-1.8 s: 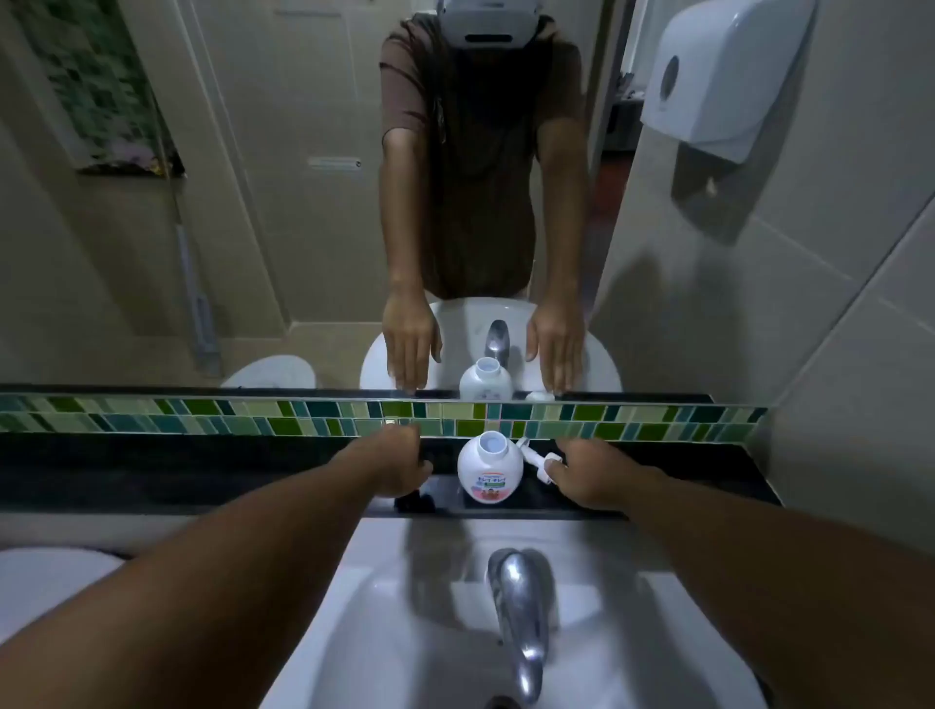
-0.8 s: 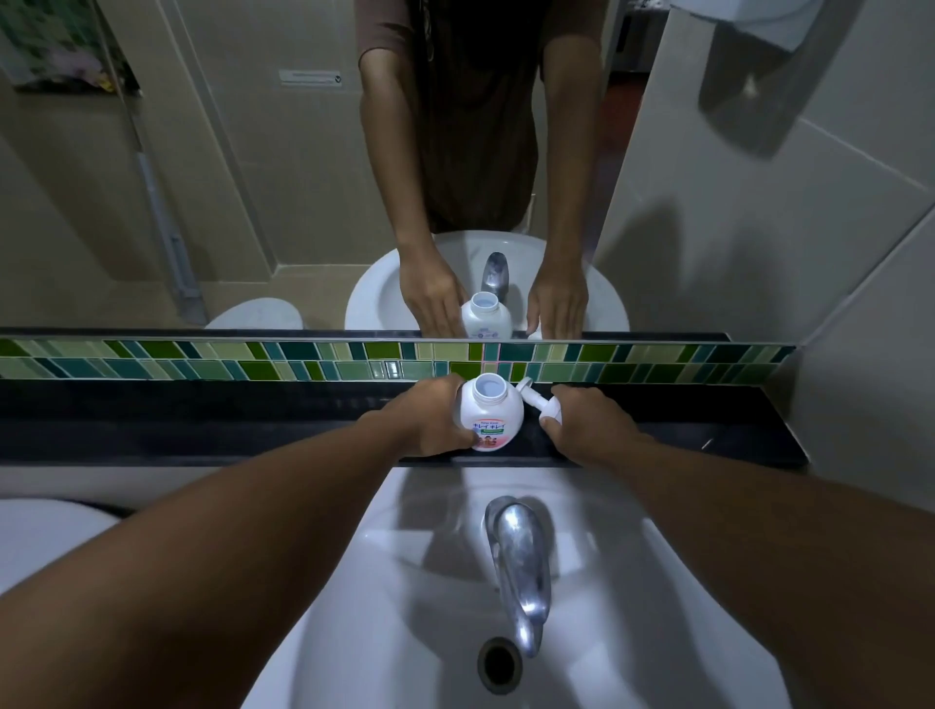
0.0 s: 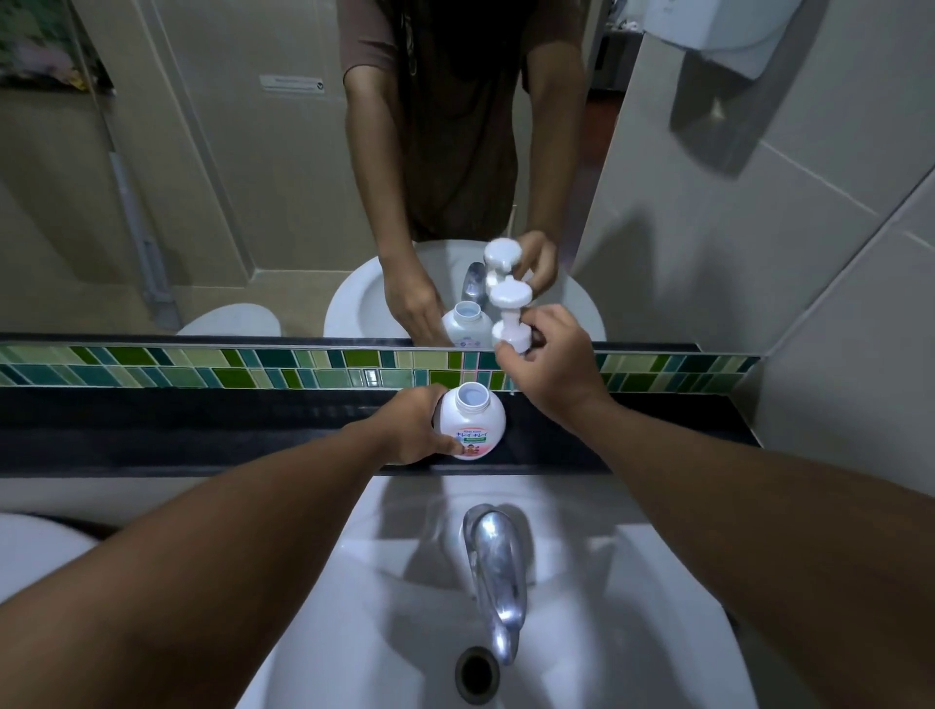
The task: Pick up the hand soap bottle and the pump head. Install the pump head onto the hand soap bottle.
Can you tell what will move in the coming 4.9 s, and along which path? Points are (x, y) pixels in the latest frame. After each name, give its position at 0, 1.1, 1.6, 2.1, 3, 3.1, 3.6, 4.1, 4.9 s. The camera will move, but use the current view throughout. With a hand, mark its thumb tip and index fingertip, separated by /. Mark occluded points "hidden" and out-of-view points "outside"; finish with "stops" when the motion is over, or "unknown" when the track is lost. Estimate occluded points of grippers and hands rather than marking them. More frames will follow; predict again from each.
white hand soap bottle: (472, 422) (465, 427) (466, 427) (464, 420) (465, 405) (464, 404) (460, 402) (461, 399) (470, 402)
white pump head: (511, 314) (480, 379) (476, 380) (480, 374) (479, 354) (476, 351) (470, 346) (477, 345) (487, 347)
left hand: (461, 451)/(454, 407) (453, 457)/(457, 415) (457, 454)/(458, 414) (460, 449)/(457, 409) (456, 435)/(456, 393) (456, 433)/(453, 391) (456, 428)/(449, 384) (455, 426)/(450, 384) (463, 427)/(459, 385)
right hand: (504, 346)/(513, 335) (460, 404)/(480, 386) (466, 411)/(478, 392) (465, 407)/(480, 383) (458, 380)/(479, 349) (465, 378)/(471, 352) (465, 390)/(470, 353) (460, 378)/(470, 347) (453, 384)/(478, 347)

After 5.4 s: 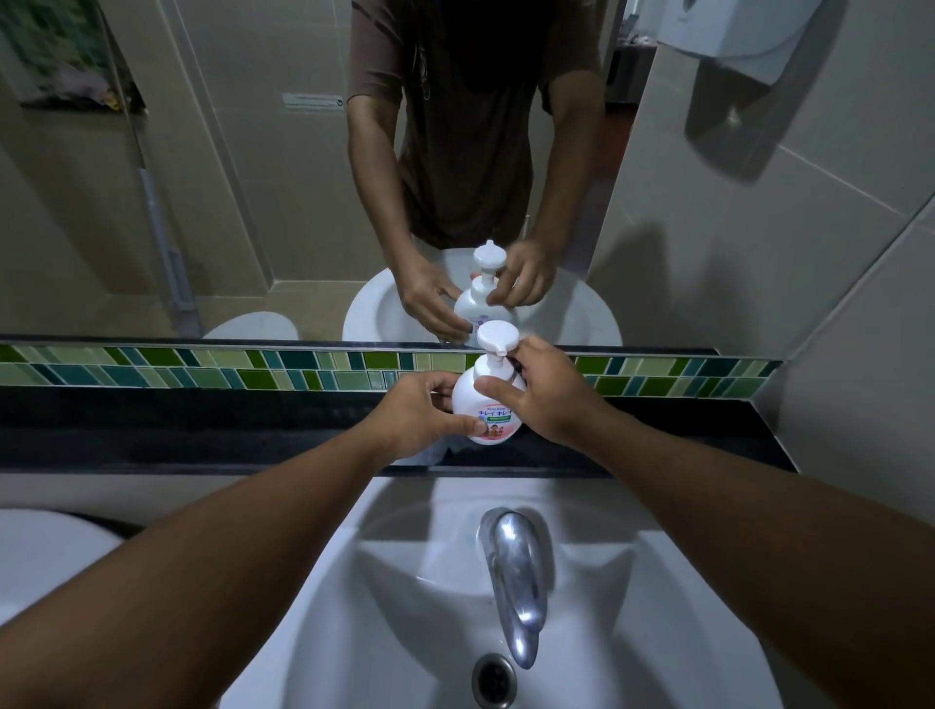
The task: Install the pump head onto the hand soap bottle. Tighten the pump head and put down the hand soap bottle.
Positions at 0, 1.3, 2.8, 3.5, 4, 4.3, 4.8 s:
white hand soap bottle: (486, 409) (479, 428) (479, 423) (480, 424) (480, 424) (485, 425) (487, 425)
white pump head: (497, 349) (489, 377) (487, 374) stops
left hand: (480, 431)/(474, 396) (477, 450)/(469, 407) (476, 452)/(471, 412) (468, 465)/(454, 406) (442, 431)/(433, 391) (474, 429)/(481, 372) (480, 413)/(477, 388)
right hand: (478, 381)/(492, 356) (472, 405)/(494, 395) (476, 375)/(487, 335) (497, 421)/(518, 358) (493, 409)/(503, 360) (482, 383)/(485, 347) (482, 383)/(486, 360)

